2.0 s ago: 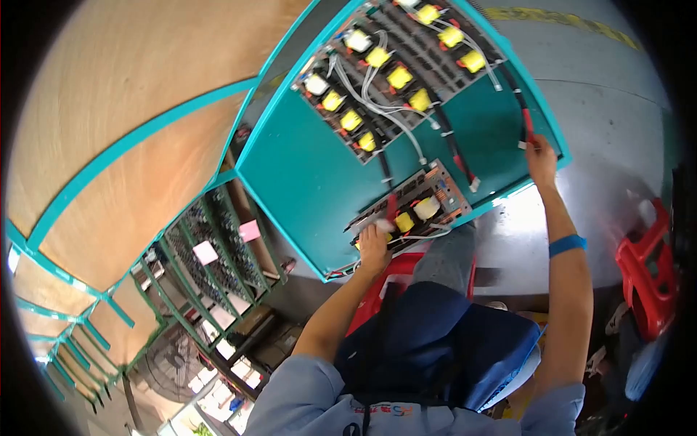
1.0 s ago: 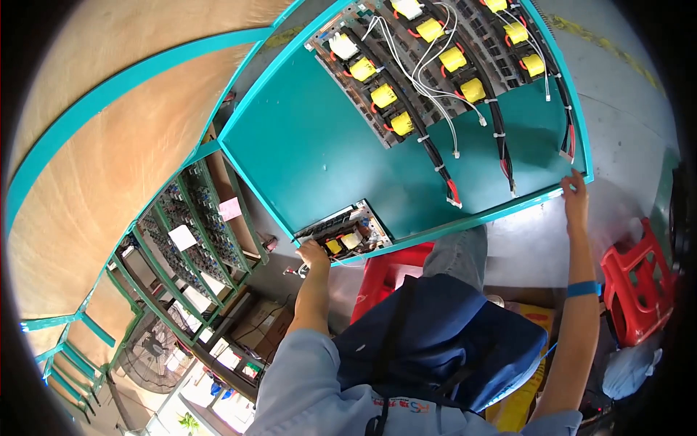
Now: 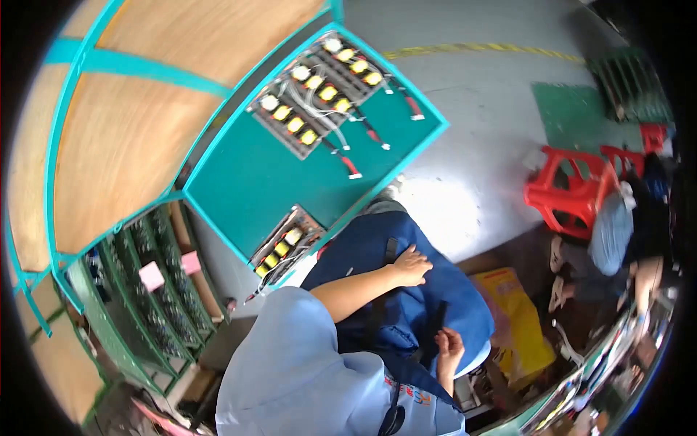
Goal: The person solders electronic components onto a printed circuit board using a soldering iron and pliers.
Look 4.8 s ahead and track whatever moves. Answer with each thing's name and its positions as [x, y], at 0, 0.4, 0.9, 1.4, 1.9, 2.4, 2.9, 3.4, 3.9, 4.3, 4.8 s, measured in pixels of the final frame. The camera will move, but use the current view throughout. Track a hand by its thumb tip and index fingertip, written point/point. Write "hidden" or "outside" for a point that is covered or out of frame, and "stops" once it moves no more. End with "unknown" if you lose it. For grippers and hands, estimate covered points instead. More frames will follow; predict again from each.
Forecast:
circuit board with yellow transformers: hidden [558, 381] [558, 381] [558, 381] [552, 383] [546, 390] [500, 411] [497, 416] [492, 415] outside outside
left hand: [418, 277]/[423, 264] [393, 263]/[390, 256] [545, 329]/[549, 322] [581, 368]/[591, 360] [555, 380]/[572, 370] [544, 395]/[565, 386] [507, 423]/[527, 408] [513, 415]/[502, 424] [513, 412]/[501, 422] [461, 434]/outside [456, 435]/outside
right hand: [441, 334]/[442, 329] [423, 359]/[427, 354] [447, 340]/[449, 336] [463, 375]/[468, 372] [396, 435]/outside [397, 430]/outside [404, 434]/outside [400, 433]/outside outside outside outside

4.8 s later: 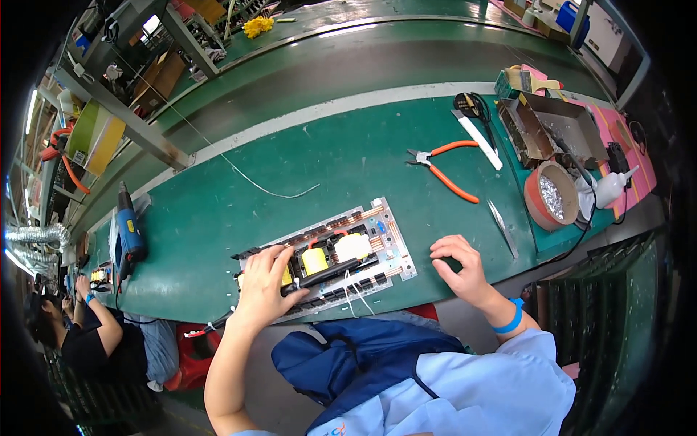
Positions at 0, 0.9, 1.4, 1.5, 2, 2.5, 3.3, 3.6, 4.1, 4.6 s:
circuit board with yellow transformers: [327, 259] [316, 264] [316, 264] [316, 264] [316, 264] [316, 264] [313, 263] [313, 246] [309, 240] [307, 237]
left hand: [302, 293]/[290, 249] [251, 257]/[244, 240] [278, 241]/[281, 232] [277, 241]/[281, 233] [276, 239]/[278, 233] [261, 247]/[258, 236] [257, 304]/[254, 255] [242, 274]/[250, 245] [238, 263]/[249, 240] [274, 288]/[254, 251]
right hand: [436, 263]/[436, 257] [440, 252]/[439, 248] [439, 250]/[440, 246] [439, 248]/[438, 246] [433, 248]/[433, 247] [430, 251]/[430, 247] [369, 248]/[342, 220] [361, 217]/[337, 200] [360, 208]/[333, 197] [353, 203]/[332, 193]

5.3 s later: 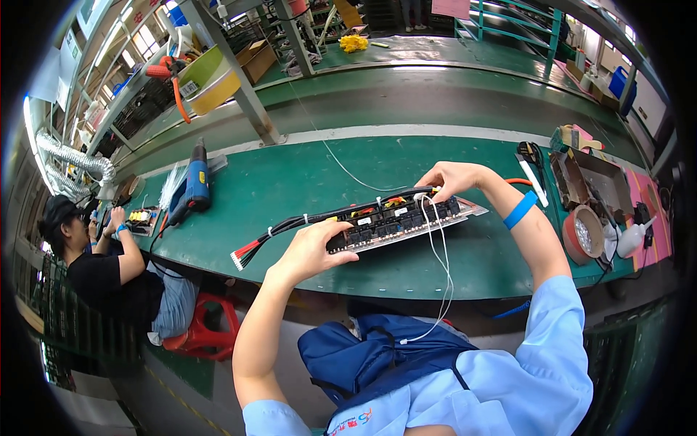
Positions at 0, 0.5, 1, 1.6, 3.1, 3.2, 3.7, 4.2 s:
circuit board with yellow transformers: [392, 222] [391, 224] [394, 224] [387, 200] [385, 197] [384, 198] [385, 202] [393, 220]
soldering iron: [600, 206] [600, 206] [600, 203] [584, 193] [403, 239] [409, 245] [498, 227] [529, 225]
left hand: [354, 260]/[347, 225] [339, 267]/[344, 230] [354, 261]/[358, 226] [344, 224]/[345, 198] [342, 202]/[342, 191] [343, 202]/[342, 190] [343, 218]/[345, 196] [352, 254]/[348, 223]
right hand: [431, 205]/[414, 196] [547, 183]/[539, 176] [611, 202]/[605, 199] [596, 194]/[587, 187] [400, 262]/[397, 247] [406, 267]/[404, 254] [484, 256]/[494, 235] [519, 241]/[527, 223]

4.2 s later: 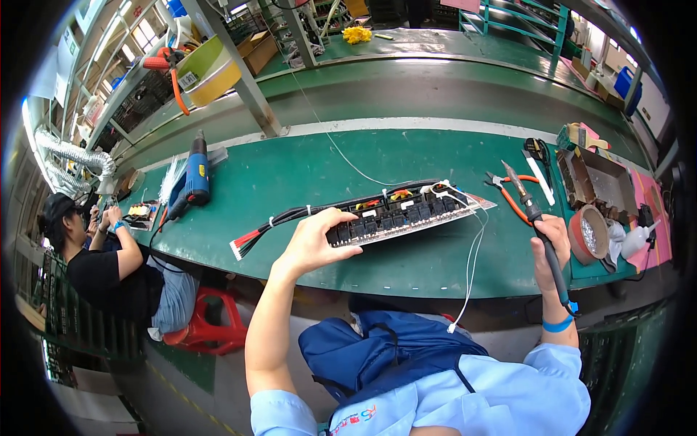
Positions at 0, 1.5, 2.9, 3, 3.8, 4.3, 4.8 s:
circuit board with yellow transformers: [400, 216] [384, 187] [398, 200] [401, 207] [443, 253] stops
soldering iron: [540, 226] [543, 200] [510, 141] [513, 142] [539, 170] [553, 204] [589, 218]
thin silver solder wire: [354, 167] [354, 167] [354, 167] [354, 167] [354, 167] [333, 171] [333, 176]
left hand: [357, 250]/[353, 219] [338, 177]/[344, 165] [336, 195]/[335, 194] [340, 198]/[339, 196] [393, 215]/[391, 216] [388, 193]/[384, 190] [384, 195]/[381, 192]
right hand: [528, 241]/[537, 223] [536, 213]/[540, 199] [485, 148]/[495, 131] [489, 150]/[500, 132] [530, 172]/[527, 162] [543, 209]/[544, 194] [585, 215]/[590, 214]

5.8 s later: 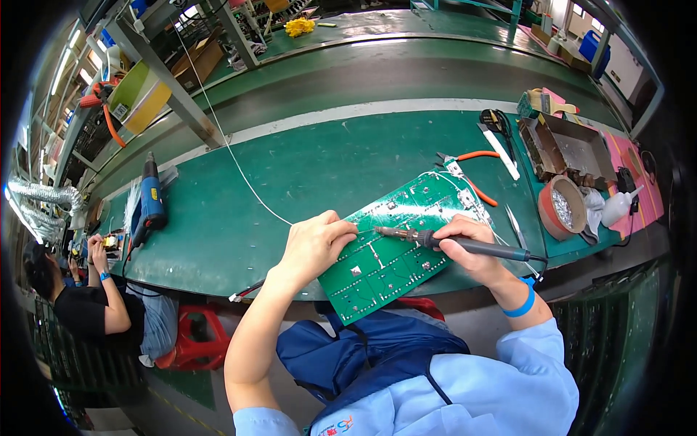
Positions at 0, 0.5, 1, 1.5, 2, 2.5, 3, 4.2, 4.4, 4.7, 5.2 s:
soldering iron: [452, 242] [497, 225] [592, 173] [585, 175] stops
thin silver solder wire: [261, 203] [241, 206] [251, 185] [272, 173] stops
left hand: [350, 237]/[351, 232] [319, 219]/[321, 213] [291, 215]/[289, 210] [305, 281]/[305, 283] [319, 288]/[320, 304] [317, 271]/[316, 293] [316, 268]/[322, 283] [324, 259]/[324, 279] [318, 264]/[324, 280] [314, 266]/[316, 285] [315, 273]/[310, 289]
right hand: [439, 245]/[437, 237] [498, 224]/[497, 215] [607, 176]/[591, 170] [594, 171]/[586, 170] [535, 188]/[529, 183] [479, 209]/[472, 200] [464, 199]/[448, 184] [466, 194]/[454, 185] [471, 187]/[475, 179] [467, 159]/[465, 156] [450, 163]/[444, 162]

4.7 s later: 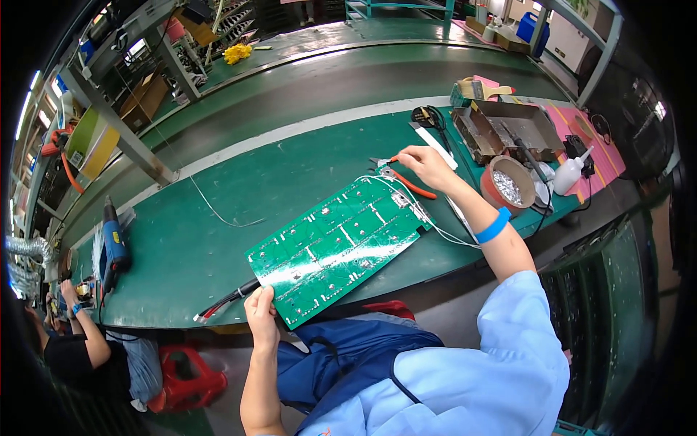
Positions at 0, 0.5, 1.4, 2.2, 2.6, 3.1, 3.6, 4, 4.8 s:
circuit board with yellow transformers: [338, 250] [334, 251] [298, 244] [291, 246] [288, 246] [284, 251] [285, 251] [286, 249] [291, 240]
left hand: [266, 287]/[271, 304] [269, 293]/[267, 309] [213, 247]/[214, 261] [211, 242]/[215, 250] [211, 243]/[216, 246] [213, 244]/[218, 246] [214, 241]/[220, 244] [213, 241]/[217, 241] [216, 234]/[219, 236]
right hand: [399, 158]/[397, 157] [383, 165]/[377, 166] [433, 224]/[427, 235] [372, 241]/[375, 247] [369, 240]/[373, 251] [365, 244]/[375, 257] [366, 243]/[373, 255] [366, 242]/[373, 254] [370, 227]/[377, 244]

